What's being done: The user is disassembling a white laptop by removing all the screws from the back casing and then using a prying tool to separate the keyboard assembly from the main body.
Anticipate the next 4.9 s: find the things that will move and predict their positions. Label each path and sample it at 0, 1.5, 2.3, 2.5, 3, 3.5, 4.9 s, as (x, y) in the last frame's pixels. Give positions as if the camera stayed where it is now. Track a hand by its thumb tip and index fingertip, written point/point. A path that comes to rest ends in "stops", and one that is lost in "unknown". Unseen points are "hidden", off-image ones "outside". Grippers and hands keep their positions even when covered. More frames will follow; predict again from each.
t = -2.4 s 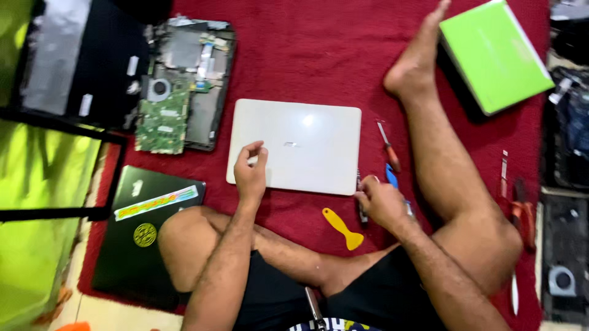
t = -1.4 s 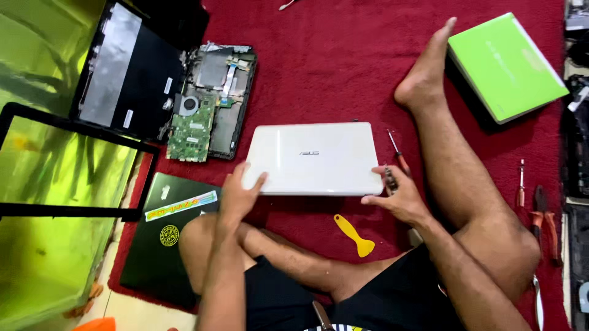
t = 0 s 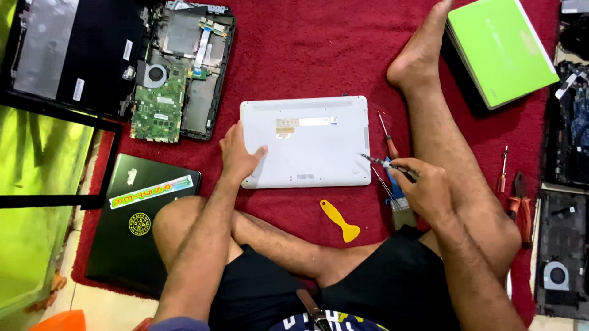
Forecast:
left hand: (266, 149)/(241, 121) (295, 181)/(288, 141) (293, 182)/(288, 141) (292, 181)/(287, 142) (292, 180)/(288, 140) (292, 180)/(288, 137) (369, 172)/(369, 166)

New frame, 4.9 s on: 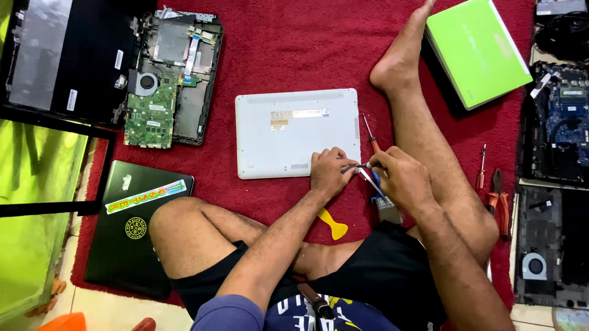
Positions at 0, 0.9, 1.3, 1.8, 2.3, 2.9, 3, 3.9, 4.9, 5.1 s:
black and silver precision screwdriver: (370, 165) (387, 156) (383, 168) (383, 170) (383, 171) (371, 166) (364, 167) (345, 177) (327, 168) (321, 167)
left hand: (355, 171)/(354, 165) (353, 163)/(354, 166) (353, 174)/(356, 159) (355, 173)/(357, 161) (353, 170)/(357, 165) (297, 202)/(293, 198) (307, 193)/(302, 187) (320, 176)/(317, 168) (280, 162)/(278, 155) (278, 159)/(276, 154)
right hand: (374, 169)/(372, 165) (389, 154)/(393, 151) (388, 167)/(390, 166) (385, 170)/(387, 169) (385, 170)/(387, 170) (381, 162)/(381, 168) (375, 163)/(375, 169) (357, 172)/(356, 182) (321, 166)/(328, 164) (317, 167)/(324, 166)

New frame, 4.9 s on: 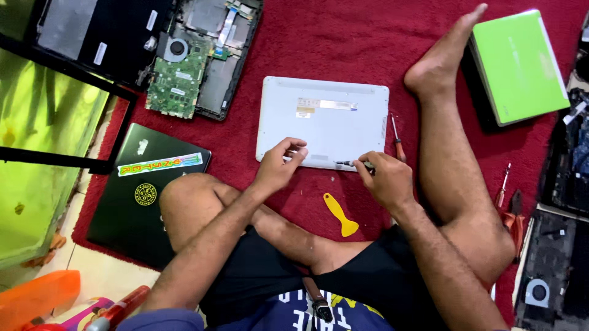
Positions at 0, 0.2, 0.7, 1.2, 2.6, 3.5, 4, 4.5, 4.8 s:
black and silver precision screwdriver: (357, 164) (351, 163) (338, 162) (336, 159) (342, 160) (332, 154) (320, 157) (309, 157) (303, 158)
left hand: (307, 151)/(305, 144) (303, 148)/(301, 143) (313, 148)/(313, 145) (311, 146)/(311, 143) (315, 157)/(320, 152) (312, 163)/(315, 156) (301, 192)/(297, 189) (289, 171)/(289, 164) (268, 160)/(269, 152)
right hand: (351, 161)/(358, 161) (348, 161)/(355, 162) (337, 166)/(338, 160) (341, 158)/(339, 153) (341, 162)/(342, 158) (339, 158)/(337, 151) (322, 159)/(323, 155) (309, 156)/(310, 157) (313, 154)/(310, 156)

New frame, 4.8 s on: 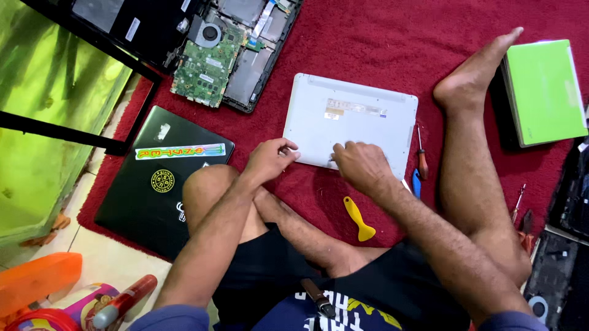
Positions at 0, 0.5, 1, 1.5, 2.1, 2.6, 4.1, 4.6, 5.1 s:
black and silver precision screwdriver: (335, 158) (334, 159) (334, 159) (334, 158) (334, 159) (335, 159) (302, 147) (291, 149) (284, 147)
left hand: (296, 157)/(297, 149) (319, 165)/(322, 159) (318, 162)/(321, 155) (318, 162)/(321, 154) (315, 162)/(320, 151) (315, 162)/(321, 151) (322, 194)/(315, 188) (269, 162)/(271, 165) (273, 138)/(275, 139)
right hand: (347, 156)/(341, 157) (339, 155)/(341, 155) (344, 158)/(336, 155) (343, 160)/(331, 155) (340, 159)/(338, 153) (339, 158)/(337, 153) (305, 144)/(306, 142) (294, 150)/(300, 151) (287, 153)/(285, 148)

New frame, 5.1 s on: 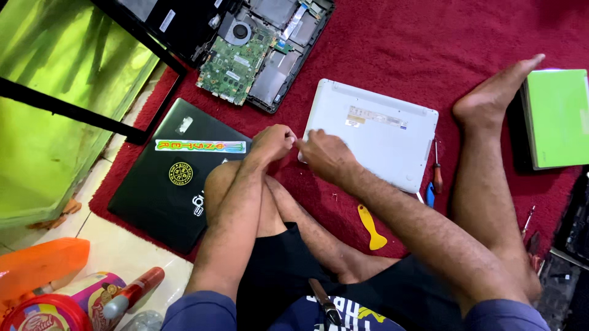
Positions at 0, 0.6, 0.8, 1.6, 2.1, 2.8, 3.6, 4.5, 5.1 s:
black and silver precision screwdriver: (306, 149) (308, 151) (311, 150) (312, 149) (308, 150) (309, 147) (313, 148) (410, 155) (452, 175)
left hand: (293, 139)/(295, 140) (300, 152)/(299, 151) (301, 151)/(302, 151) (301, 157)/(302, 151) (301, 156)/(304, 152) (304, 156)/(304, 152) (303, 155)/(306, 153) (311, 156)/(305, 151) (332, 198)/(331, 195)
right hand: (309, 156)/(307, 150) (318, 155)/(302, 144) (316, 151)/(308, 142) (313, 155)/(311, 142) (316, 152)/(310, 148) (313, 150)/(312, 144) (319, 149)/(317, 150) (419, 158)/(420, 152) (455, 175)/(462, 173)

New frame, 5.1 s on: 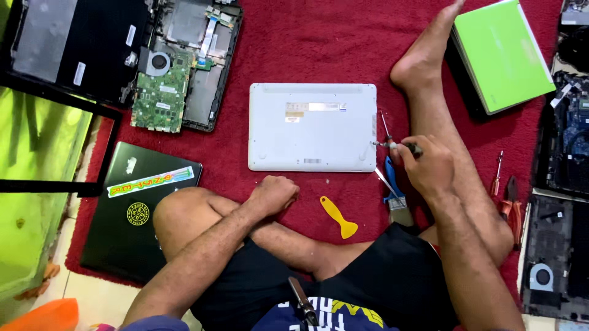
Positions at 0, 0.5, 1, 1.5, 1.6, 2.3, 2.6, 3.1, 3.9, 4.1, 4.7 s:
black and silver precision screwdriver: (395, 145) (388, 141) (381, 136) (383, 134) (383, 135) (385, 134) (383, 135) (383, 135) (383, 135) (384, 135) (350, 138)
left hand: (292, 198)/(290, 196) (294, 201)/(293, 196) (294, 201)/(290, 194) (287, 171)/(286, 163) (280, 161)/(278, 155) (281, 161)/(279, 157) (281, 162)/(280, 158) (282, 162)/(281, 158) (282, 162)/(281, 157) (282, 162)/(281, 157) (291, 155)/(295, 152)
right hand: (397, 144)/(404, 141) (391, 144)/(395, 139) (383, 137)/(382, 122) (389, 137)/(381, 124) (387, 137)/(390, 125) (385, 134)/(389, 122) (386, 135)/(383, 126) (394, 137)/(384, 130) (384, 138)/(388, 131) (390, 137)/(388, 127) (357, 146)/(357, 134)

